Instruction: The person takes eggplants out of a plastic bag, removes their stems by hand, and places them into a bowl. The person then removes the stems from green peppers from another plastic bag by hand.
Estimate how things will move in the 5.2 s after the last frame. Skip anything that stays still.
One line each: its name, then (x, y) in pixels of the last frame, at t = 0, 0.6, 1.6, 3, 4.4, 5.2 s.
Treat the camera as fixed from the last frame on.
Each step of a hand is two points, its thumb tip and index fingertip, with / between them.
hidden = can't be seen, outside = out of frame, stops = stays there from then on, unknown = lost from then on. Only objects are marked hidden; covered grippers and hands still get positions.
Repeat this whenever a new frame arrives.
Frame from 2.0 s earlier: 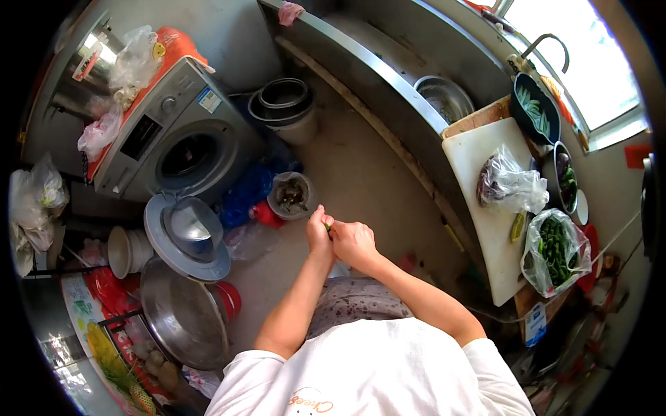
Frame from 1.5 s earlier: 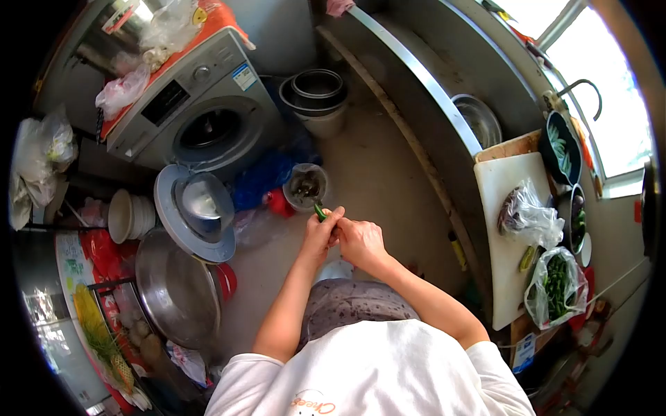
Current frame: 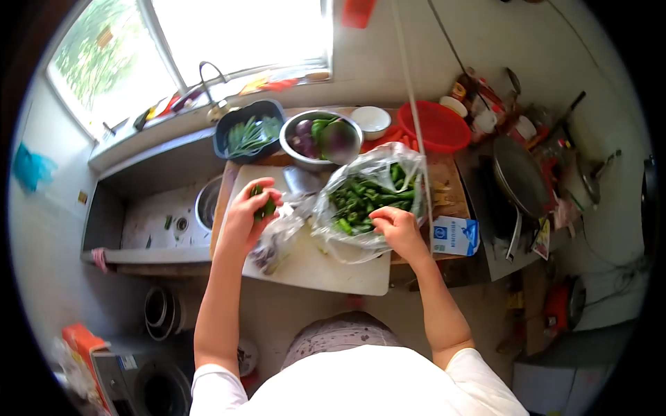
small blemished green pepper: hidden hidden hidden (341, 197) (265, 276) (201, 355)
left hand: (266, 193)/(271, 182) (382, 194)/(388, 176) (348, 173)/(357, 170) (336, 179)/(342, 180) (268, 250)/(269, 249) (190, 343)/(191, 341)
right hand: (378, 219)/(374, 215) (400, 165)/(396, 145) (389, 164)/(385, 160) (353, 198)/(354, 199) (279, 257)/(273, 254) (284, 237)/(282, 236)

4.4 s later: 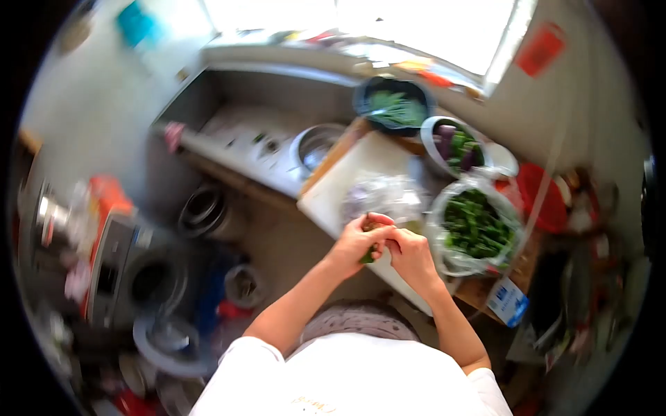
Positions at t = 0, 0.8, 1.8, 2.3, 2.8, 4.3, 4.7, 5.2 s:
small blemished green pepper: (368, 248) (227, 273) hidden hidden hidden hidden hidden hidden
small thin green pepper: hidden hidden hidden hidden hidden (470, 176) (476, 182) (483, 191)
left hand: (388, 227)/(388, 226) (223, 258)/(226, 255) (456, 190)/(462, 187) (464, 204)/(469, 204) (460, 212)/(468, 210) (477, 186)/(474, 188) (461, 196)/(461, 194) (474, 213)/(474, 205)
right hand: (390, 238)/(386, 232) (403, 222)/(401, 221) (486, 224)/(481, 222) (502, 190)/(496, 183) (499, 221)/(492, 219) (506, 212)/(503, 209) (476, 220)/(475, 224) (498, 215)/(501, 212)

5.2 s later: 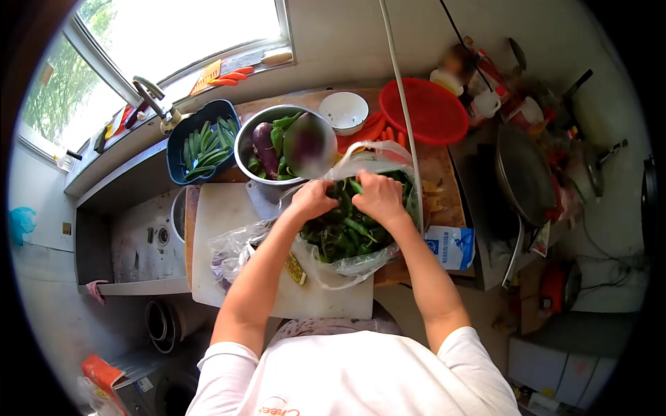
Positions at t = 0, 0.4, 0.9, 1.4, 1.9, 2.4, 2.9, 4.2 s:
plump green pepper: (356, 186) (378, 185) (331, 205) (320, 224) (317, 223) (263, 256) (254, 387) hidden
small pepper stem: hidden hidden hidden hidden hidden (309, 258) (201, 389) hidden
left hand: (336, 204)/(334, 191) (335, 196)/(338, 189) (317, 178)/(324, 181) (309, 190)/(316, 196) (306, 185)/(316, 192) (247, 225)/(259, 226) (241, 379)/(242, 377) (330, 234)/(330, 221)
right hand: (364, 190)/(366, 183) (383, 195)/(387, 179) (342, 218)/(347, 205) (328, 229)/(329, 229) (326, 229)/(329, 227) (313, 263)/(310, 265) (205, 389)/(200, 381) (358, 210)/(354, 209)

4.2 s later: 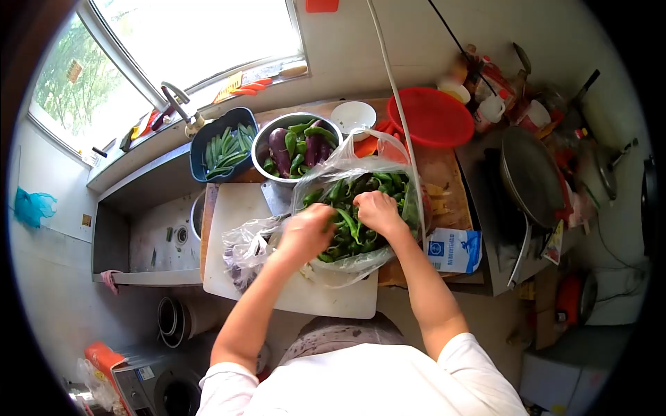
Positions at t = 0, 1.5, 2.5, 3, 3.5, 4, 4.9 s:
plump green pepper: hidden (310, 232) (308, 237) (281, 206) (290, 172) (292, 141) (292, 141)
glossy green pepper: hidden hidden (312, 227) (289, 216) (295, 189) (287, 161) (287, 161)
pepper stem with pale seed core: hidden hidden hidden (306, 224) (335, 213) (402, 204) (408, 183)
left hand: (332, 225)/(332, 213) (321, 211)/(320, 217) (309, 207)/(311, 211) (279, 185)/(280, 191) (287, 151)/(301, 162) (347, 208)/(347, 207) (340, 215)/(348, 206)
right hand: (362, 207)/(359, 207) (372, 194)/(370, 192) (316, 232)/(320, 230) (314, 231)/(318, 229) (338, 228)/(336, 223) (395, 219)/(387, 195) (394, 186)/(402, 160)

